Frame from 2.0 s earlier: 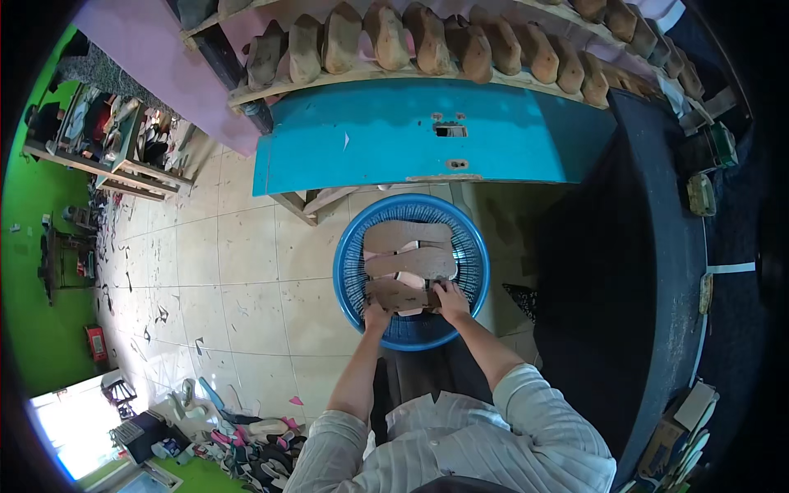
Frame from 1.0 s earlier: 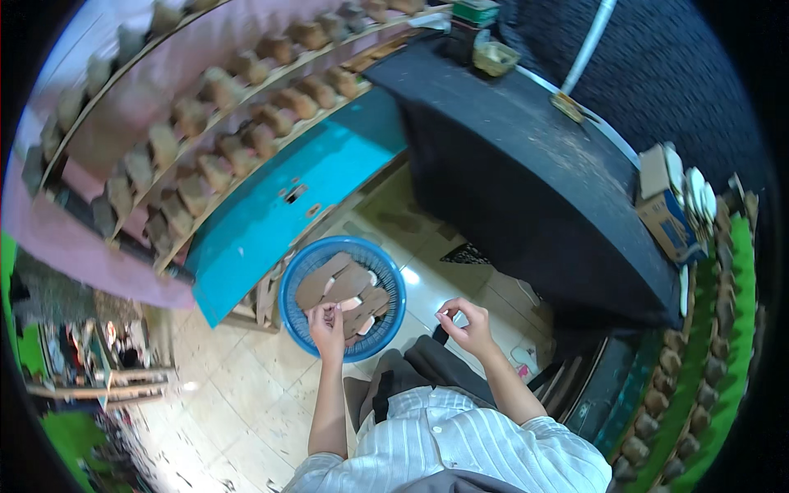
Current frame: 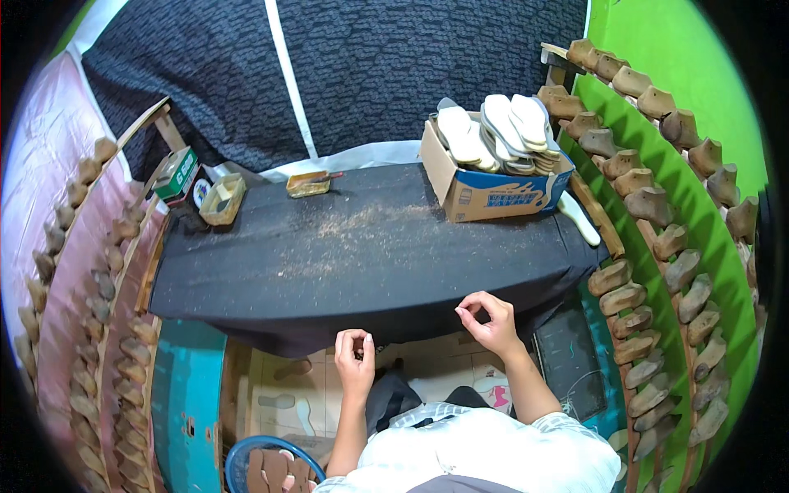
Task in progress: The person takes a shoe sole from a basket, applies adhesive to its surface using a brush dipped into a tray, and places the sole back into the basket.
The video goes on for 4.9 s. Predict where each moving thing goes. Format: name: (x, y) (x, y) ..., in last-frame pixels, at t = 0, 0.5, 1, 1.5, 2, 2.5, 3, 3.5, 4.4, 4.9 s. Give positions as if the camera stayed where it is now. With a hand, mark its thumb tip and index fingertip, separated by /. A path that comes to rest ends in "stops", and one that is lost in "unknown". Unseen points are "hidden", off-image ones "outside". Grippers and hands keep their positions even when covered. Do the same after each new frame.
brown shoe sole with white back: (529, 120) (529, 120) (530, 119) (475, 107) (304, 222) (301, 232) stops
glue brush with red handle: (319, 179) (319, 179) (319, 179) (319, 179) (319, 179) (319, 179) (318, 177) (310, 170) (296, 183) (285, 197)
left hand: (369, 336)/(366, 338) (371, 245)/(368, 245) (414, 232)/(412, 231) (393, 240)/(390, 234) (289, 213)/(302, 207) (292, 227)/(307, 222) (266, 226)/(297, 216) (274, 221)/(304, 213) (270, 224)/(301, 214) (268, 225)/(295, 215)
right hand: (460, 310)/(465, 307) (512, 170)/(518, 162) (526, 145)/(549, 131) (524, 153)/(511, 147) (348, 237)/(323, 248) (350, 205)/(359, 198) (331, 181)/(329, 174) (322, 184)/(319, 172) (313, 205)/(301, 189) (298, 221)/(291, 204)

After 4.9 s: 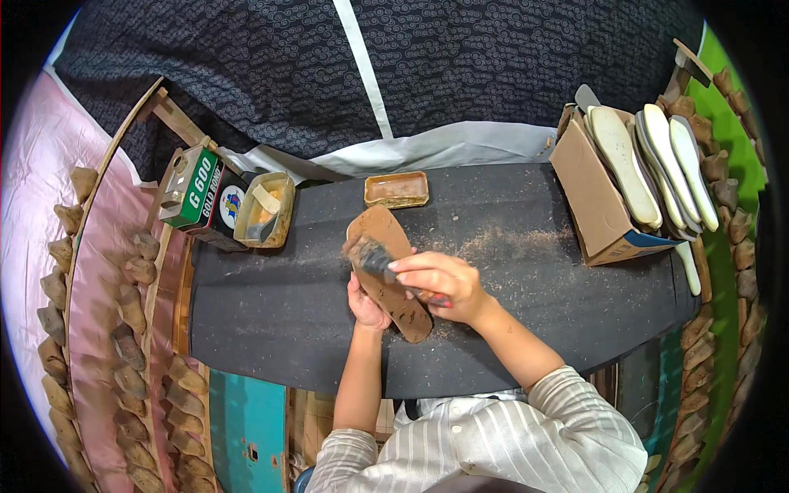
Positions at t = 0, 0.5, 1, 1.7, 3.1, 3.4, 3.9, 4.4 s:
glue brush with red handle: (394, 271) (392, 272) (388, 273) (412, 267) (413, 246) (401, 266) (391, 265) (382, 264)
left hand: (344, 268)/(380, 244) (342, 273)/(384, 245) (345, 270)/(389, 246) (336, 272)/(382, 242) (341, 266)/(385, 245) (335, 267)/(378, 242) (337, 268)/(372, 244) (332, 269)/(361, 241)
right hand: (410, 293)/(402, 276) (408, 302)/(400, 284) (403, 299)/(395, 283) (440, 274)/(417, 266) (424, 262)/(415, 250) (415, 281)/(405, 267) (408, 283)/(397, 272) (396, 284)/(386, 272)

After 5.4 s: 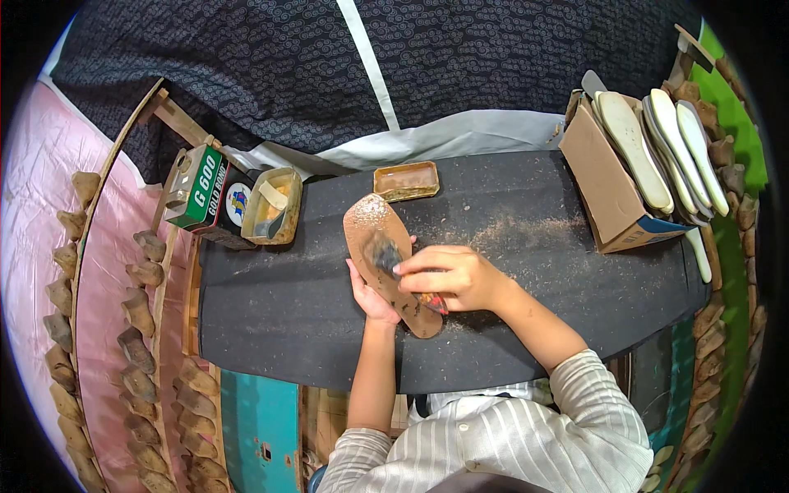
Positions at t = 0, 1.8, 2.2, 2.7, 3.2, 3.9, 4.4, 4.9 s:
brown shoe sole with white back: (388, 265) (373, 261) (380, 264) (371, 263) (378, 265) (372, 262) (378, 258) (373, 256)
glue brush with red handle: (402, 274) (417, 299) (416, 250) (419, 332) (410, 283) (444, 189) (419, 180) (413, 216)
left hand: (345, 260)/(380, 227) (334, 265)/(361, 234) (337, 268)/(369, 237) (331, 267)/(363, 236) (336, 265)/(361, 237) (335, 264)/(363, 230) (339, 261)/(372, 238) (335, 263)/(367, 238)
right hand: (422, 301)/(406, 286) (430, 320)/(419, 309) (432, 282)/(418, 268) (437, 346)/(423, 342) (427, 302)/(413, 292) (459, 199)/(458, 185) (427, 184)/(419, 174) (428, 234)/(413, 217)

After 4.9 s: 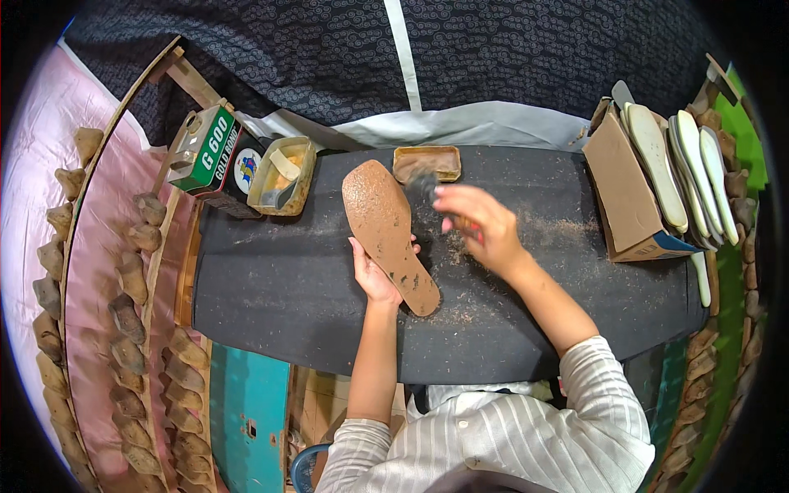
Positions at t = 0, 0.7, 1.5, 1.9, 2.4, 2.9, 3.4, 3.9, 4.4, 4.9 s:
brown shoe sole with white back: (387, 237) (388, 237) (387, 234) (388, 237) (396, 240) (391, 241) (390, 241) (379, 239) (365, 239) (374, 240)
glue brush with red handle: (439, 200) (423, 284) (420, 294) (419, 273) (427, 260) (436, 258) (438, 262) (420, 287) (418, 301) (461, 202)
left hand: (347, 241)/(383, 218) (351, 240)/(387, 220) (351, 238)/(386, 220) (349, 240)/(384, 220) (351, 240)/(382, 219) (346, 244)/(378, 219) (344, 241)/(380, 217) (341, 243)/(377, 221) (329, 246)/(358, 220) (333, 243)/(360, 217)
right hand: (451, 220)/(440, 201) (436, 313)/(427, 298) (441, 311)/(428, 300) (438, 303)/(427, 291) (449, 293)/(435, 281) (446, 292)/(436, 276) (447, 295)/(440, 280) (447, 306)/(429, 303) (445, 318)/(425, 317) (480, 218)/(468, 207)

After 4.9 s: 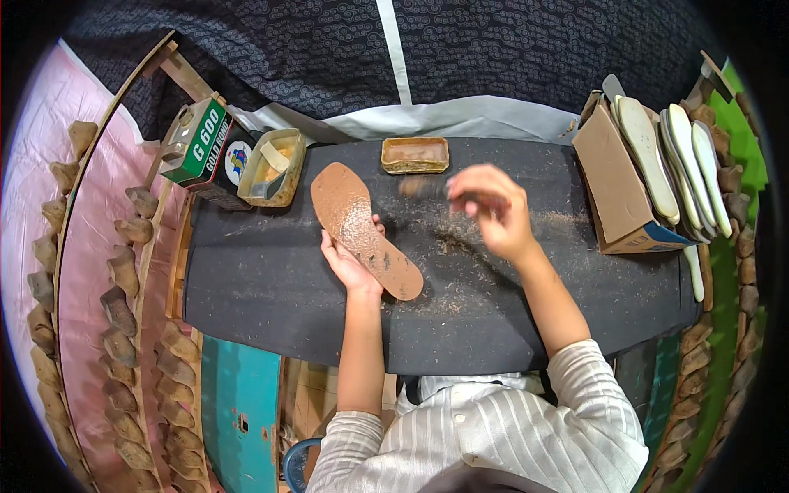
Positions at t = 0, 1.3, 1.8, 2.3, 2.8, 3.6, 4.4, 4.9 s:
brown shoe sole with white back: (361, 230) (350, 213) (352, 213) (348, 214) (346, 217) (342, 220) (362, 214) (363, 213)
glue brush with red handle: (446, 190) (412, 268) (409, 282) (409, 297) (421, 297) (443, 287) (431, 272) (447, 274)
left hand: (321, 233)/(348, 207) (322, 230)/(360, 205) (320, 229)/(363, 206) (319, 229)/(357, 206) (316, 229)/(360, 210) (308, 233)/(352, 211) (330, 228)/(365, 206) (329, 227)/(372, 206)
right hand: (466, 206)/(453, 195) (427, 293)/(416, 277) (425, 306)/(414, 294) (431, 318)/(416, 309) (445, 314)/(428, 307) (459, 310)/(443, 301) (442, 299)/(434, 283) (455, 293)/(449, 280)

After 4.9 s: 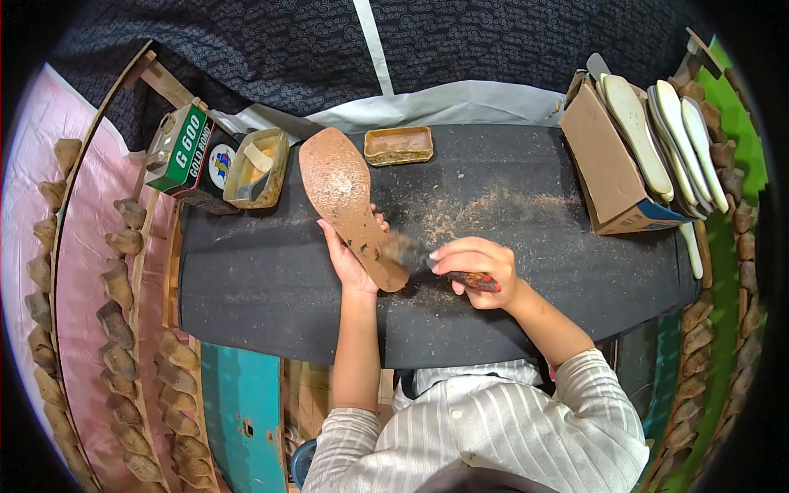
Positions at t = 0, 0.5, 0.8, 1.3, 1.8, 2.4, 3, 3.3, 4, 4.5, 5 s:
brown shoe sole with white back: (348, 207) (353, 207) (353, 206) (361, 205) (342, 207) (345, 208) (348, 207) (353, 208) (373, 209) (389, 253) (373, 364)
glue brush with red handle: (435, 264) (424, 281) (438, 293) (417, 249) (439, 272) (415, 140) (422, 141) (431, 142) stops
left hand: (315, 223)/(357, 199) (323, 219)/(367, 200) (319, 221)/(366, 202) (329, 219)/(373, 196) (310, 222)/(356, 201) (312, 220)/(354, 199) (313, 220)/(359, 200) (318, 221)/(362, 200) (336, 221)/(382, 203) (358, 272)/(377, 249) (385, 397)/(365, 375)
right hand: (445, 282)/(438, 270) (434, 300)/(427, 285) (451, 299)/(441, 290) (430, 276)/(420, 261) (461, 281)/(450, 273) (435, 152)/(414, 139) (436, 146)/(437, 134) (443, 150)/(445, 138) (435, 188)/(435, 166) (403, 244)/(395, 232) (384, 361)/(374, 344)

